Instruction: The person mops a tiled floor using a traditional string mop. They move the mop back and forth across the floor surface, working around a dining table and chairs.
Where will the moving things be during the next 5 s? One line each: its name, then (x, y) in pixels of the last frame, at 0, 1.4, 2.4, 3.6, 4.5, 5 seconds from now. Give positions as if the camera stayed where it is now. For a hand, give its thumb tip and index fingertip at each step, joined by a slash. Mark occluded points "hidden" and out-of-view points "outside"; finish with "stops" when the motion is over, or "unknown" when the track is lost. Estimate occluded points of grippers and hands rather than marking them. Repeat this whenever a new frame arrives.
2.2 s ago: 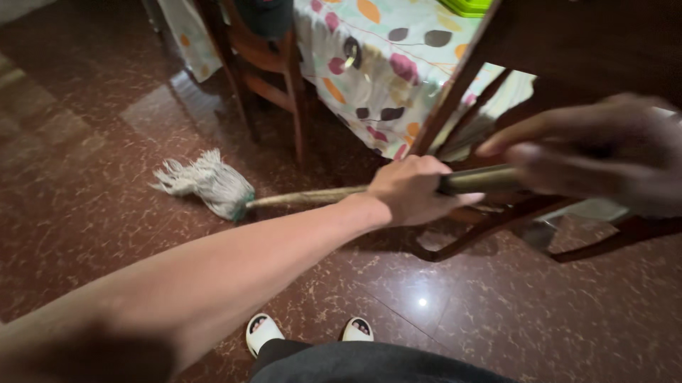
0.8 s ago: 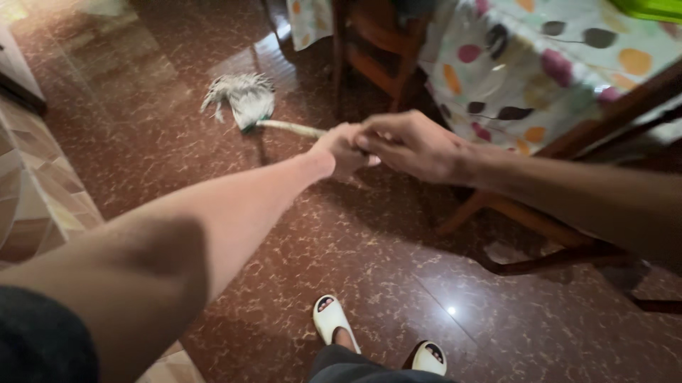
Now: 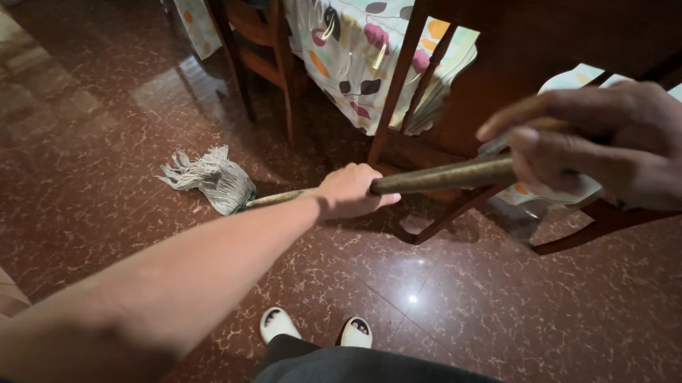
string mop with wooden handle: (293, 196) (235, 174) (255, 216) (380, 291) (237, 299) (329, 172)
left hand: (398, 200)/(378, 203) (321, 188)/(302, 182) (328, 209)/(321, 217) (473, 255)/(460, 259) (302, 232)/(290, 243) (340, 180)/(322, 188)
right hand: (527, 137)/(496, 139) (345, 186)/(336, 190) (411, 184)/(388, 179) outside/(659, 126) (507, 122)/(486, 161) outside/(671, 28)

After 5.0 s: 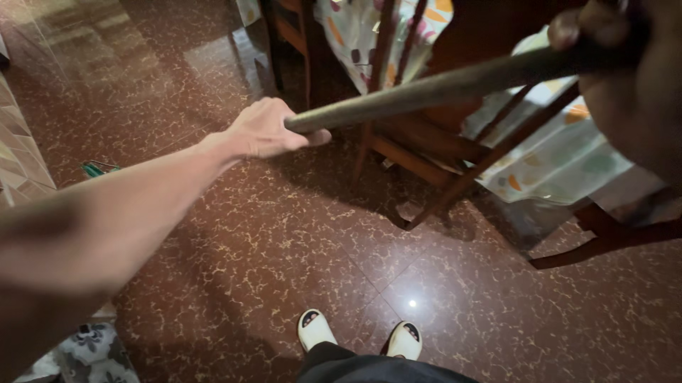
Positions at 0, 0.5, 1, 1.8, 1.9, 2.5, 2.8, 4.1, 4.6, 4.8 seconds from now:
string mop with wooden handle: (298, 123) (497, 251) (407, 275) (149, 95) (163, 104) (391, 247) (417, 261) (274, 246) (504, 329) (480, 350)
left hand: (317, 144)/(301, 149) (504, 256)/(465, 260) (405, 276)/(394, 275) (196, 106)/(182, 116) (208, 116)/(193, 120) (386, 240)/(370, 250) (396, 250)/(380, 261) (325, 196)/(314, 211) (507, 233)/(507, 254) (464, 238)/(462, 259)
right hand: outside/(622, 32) outside outside outside/(350, 46) (394, 16)/(383, 56) outside/(656, 168) outside (393, 189)/(371, 193) outside outside

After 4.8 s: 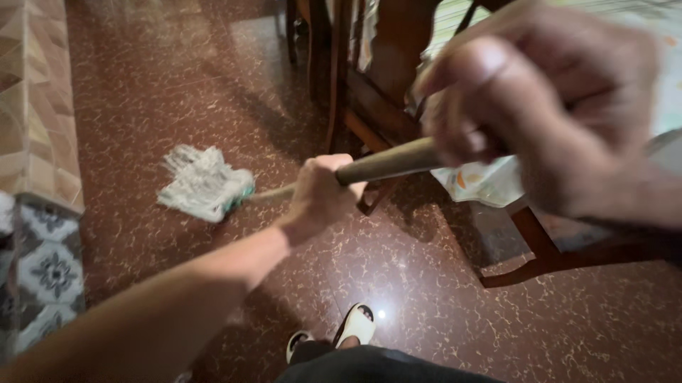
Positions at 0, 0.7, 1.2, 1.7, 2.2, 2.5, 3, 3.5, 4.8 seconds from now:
string mop with wooden handle: (286, 191) (191, 169) (221, 206) (193, 248) (211, 174) (193, 179) (196, 259) (203, 156) (78, 296)
left hand: (357, 169)/(351, 186) (267, 148)/(269, 148) (321, 196)/(318, 185) (365, 196)/(326, 191) (297, 157)/(305, 151) (258, 164)/(287, 145) (323, 198)/(308, 206) (273, 134)/(275, 128) (173, 216)/(174, 219)
right hand: (486, 58)/(447, 85) (216, 122)/(223, 136) (286, 182)/(287, 205) (355, 147)/(341, 174) (255, 141)/(274, 167) (213, 143)/(231, 169) (285, 154)/(286, 194) (238, 105)/(240, 132) unknown

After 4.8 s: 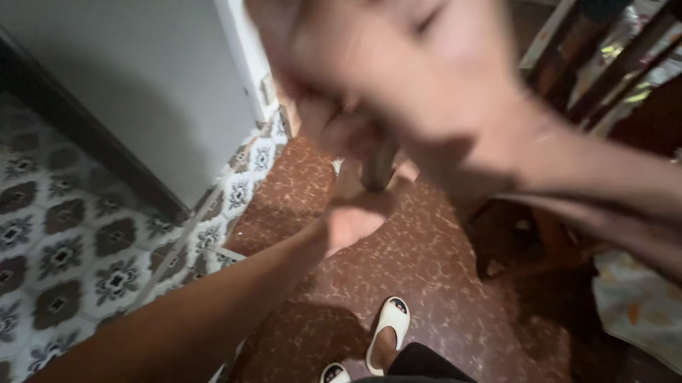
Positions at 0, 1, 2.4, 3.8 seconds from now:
string mop with wooden handle: (373, 179) (409, 103) (403, 66) (405, 162)
left hand: (409, 171)/(399, 175) (429, 125)/(428, 123) (459, 99)/(445, 100) (416, 216)/(414, 207)
right hand: (357, 115)/(379, 150) (414, 102)/(419, 113) (444, 53)/(445, 54) (521, 227)/(493, 222)

